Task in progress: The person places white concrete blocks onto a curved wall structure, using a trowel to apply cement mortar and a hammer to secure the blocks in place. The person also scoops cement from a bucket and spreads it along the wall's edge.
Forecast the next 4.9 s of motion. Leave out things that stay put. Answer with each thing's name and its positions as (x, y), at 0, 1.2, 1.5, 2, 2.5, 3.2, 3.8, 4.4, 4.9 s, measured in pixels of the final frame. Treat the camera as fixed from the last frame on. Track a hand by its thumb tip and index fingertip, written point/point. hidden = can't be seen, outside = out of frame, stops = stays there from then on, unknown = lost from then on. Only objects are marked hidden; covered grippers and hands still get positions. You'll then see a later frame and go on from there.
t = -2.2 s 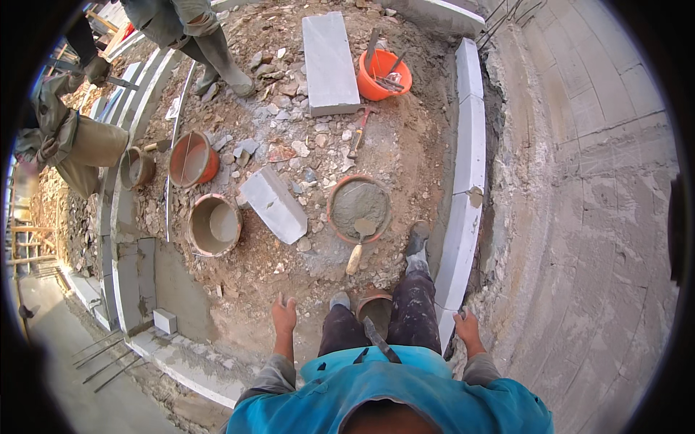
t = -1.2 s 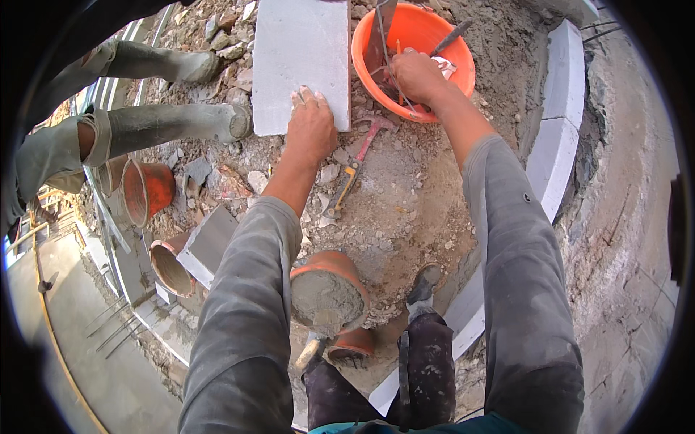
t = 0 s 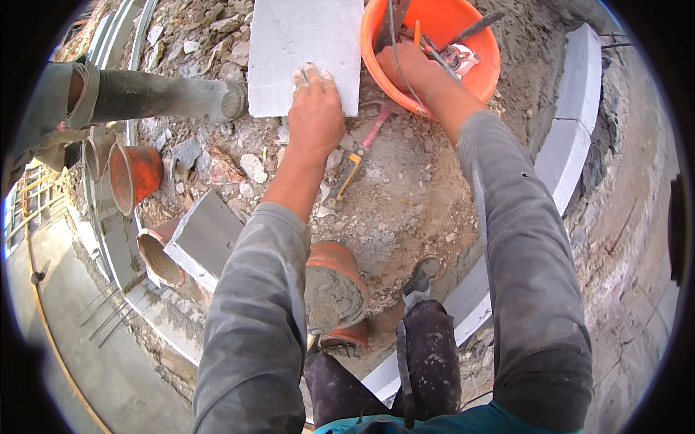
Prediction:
red-handled claw hammer: (358, 155) (351, 127) (388, 213) outside outside outside outside (341, 419) (367, 404)
steel nail: hidden (550, 162) (470, 341) outside outside outside outside (340, 414) (372, 394)
left hand: (333, 106)/(322, 70) (353, 149)/(339, 141) (358, 244)/(370, 208) outside outside outside outside (336, 411)/(336, 408) (368, 386)/(373, 387)
right hand: (390, 65)/(392, 67) (549, 150)/(544, 138) (492, 319)/(492, 313) outside outside outside outside (336, 413)/(338, 412) (366, 396)/(367, 396)

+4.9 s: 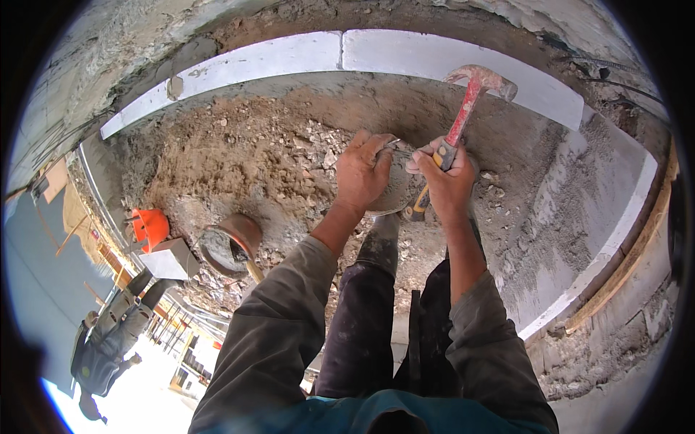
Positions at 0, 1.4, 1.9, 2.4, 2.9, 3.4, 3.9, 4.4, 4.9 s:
red-handled claw hammer: (450, 143) (389, 108) (392, 108) (378, 106) (374, 105) (364, 105) (362, 108) (364, 108) (375, 125)
steel nail: (391, 146) (355, 48) (354, 53) (354, 53) (354, 53) (354, 53) hidden hidden hidden
steel nail: hidden (348, 49) (341, 42) (340, 42) (339, 43) (337, 45) (339, 43) (288, 74) (327, 163)
left hand: (386, 153)/(388, 142) (357, 53)/(356, 44) (342, 44)/(350, 31) (339, 45)/(349, 32) (341, 44)/(351, 31) (339, 47)/(348, 33) (338, 46)/(351, 30) (294, 74)/(299, 66) (330, 165)/(337, 168)
right hand: (417, 153)/(427, 146) (375, 111)/(392, 94) (374, 112)/(389, 97) (367, 108)/(386, 94) (364, 108)/(379, 93) (359, 105)/(372, 91) (355, 108)/(368, 93) (356, 106)/(372, 87) (372, 135)/(384, 116)

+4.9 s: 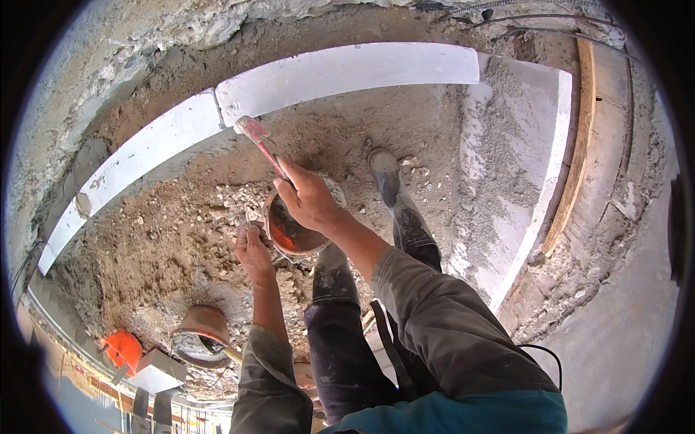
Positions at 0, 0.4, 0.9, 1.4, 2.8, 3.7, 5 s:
red-handled claw hammer: (280, 171) (476, 176) (489, 115) (505, 107) (500, 109) (480, 129) (467, 152)
steel nail: (251, 226) (306, 273) hidden hidden hidden hidden hidden
left hand: (254, 226)/(262, 226) (310, 276)/(318, 276) (371, 281)/(378, 282) (367, 282)/(374, 282) (376, 276)/(382, 275) (364, 272)/(370, 272) (368, 276)/(369, 278)
right hand: (281, 183)/(285, 158) (470, 178)/(479, 161) (484, 125)/(491, 106) (494, 115)/(501, 95) (496, 108)/(499, 94) (474, 125)/(483, 112) (463, 155)/(472, 138)

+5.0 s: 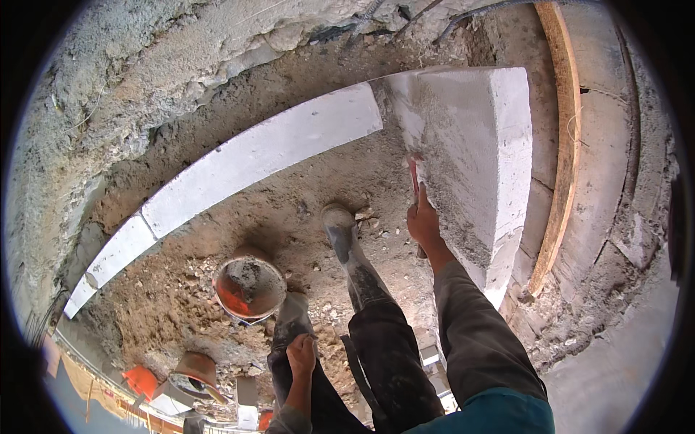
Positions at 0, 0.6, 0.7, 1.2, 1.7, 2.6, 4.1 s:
red-handled claw hammer: (417, 197) (407, 267) (405, 256) (393, 129) (391, 123) (328, 345) (207, 414)
left hand: (307, 339)/(311, 339) (307, 359)/(315, 359) (304, 365)/(312, 363) (298, 366)/(302, 362) (298, 365)/(302, 360) (323, 363)/(331, 359) (227, 418)/(227, 413)
right hand: (412, 202)/(423, 179) (406, 270)/(413, 254) (403, 263)/(411, 243) (389, 147)/(394, 126) (390, 141)/(395, 118) (367, 369)/(350, 341) (306, 370)/(303, 346)

